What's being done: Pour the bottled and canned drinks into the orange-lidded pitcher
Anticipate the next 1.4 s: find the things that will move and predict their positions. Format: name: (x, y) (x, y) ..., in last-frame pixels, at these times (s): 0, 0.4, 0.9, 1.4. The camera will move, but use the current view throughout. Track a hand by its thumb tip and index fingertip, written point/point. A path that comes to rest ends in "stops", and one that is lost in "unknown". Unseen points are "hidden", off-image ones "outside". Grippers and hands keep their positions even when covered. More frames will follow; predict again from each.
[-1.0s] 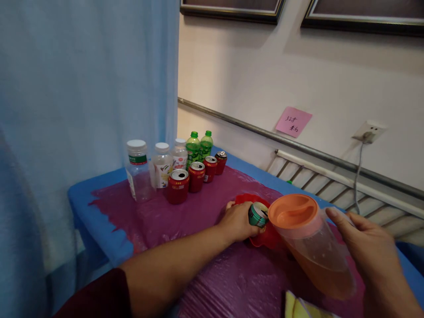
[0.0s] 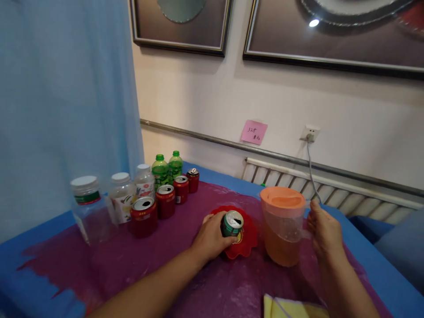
clear pitcher with orange lid: (283, 226) (288, 225) (293, 227) (299, 225)
left hand: (236, 240)/(232, 216) (234, 238)/(234, 216) (236, 238)/(235, 215) (236, 231)/(230, 211)
right hand: (312, 201)/(317, 220) (322, 203)/(320, 220) (329, 208)/(322, 214) (357, 209)/(360, 210)

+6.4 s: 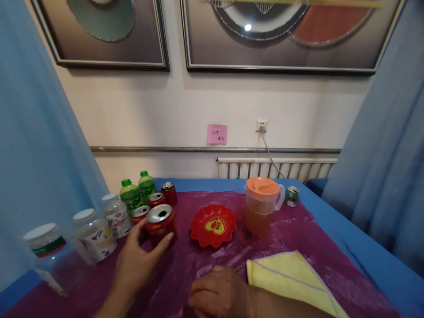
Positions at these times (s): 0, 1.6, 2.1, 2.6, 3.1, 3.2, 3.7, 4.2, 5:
clear pitcher with orange lid: (260, 207) hidden (240, 203) (244, 208) (242, 210) (243, 210) (242, 212) (242, 214) (242, 216)

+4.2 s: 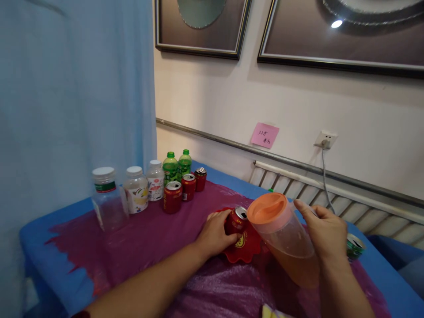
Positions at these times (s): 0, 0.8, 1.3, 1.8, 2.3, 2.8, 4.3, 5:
left hand: (239, 237)/(236, 215) (240, 239)/(237, 217) (240, 241)/(238, 217) (241, 242)/(238, 219) (242, 242)/(237, 216) (242, 243)/(237, 216) (239, 243)/(235, 218) (242, 246)/(238, 222)

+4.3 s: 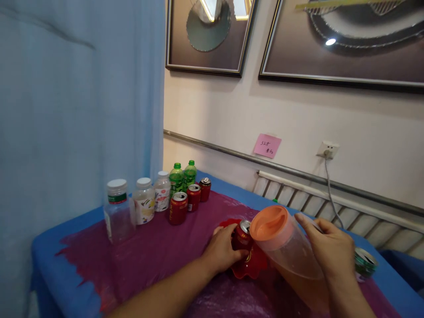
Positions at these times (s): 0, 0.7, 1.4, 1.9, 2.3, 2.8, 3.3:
right hand: (298, 215)/(311, 238) (302, 216)/(313, 239) (302, 216)/(313, 239) (301, 217)/(315, 241) (302, 217)/(314, 239) (304, 218)/(314, 238) (306, 219)/(316, 238)

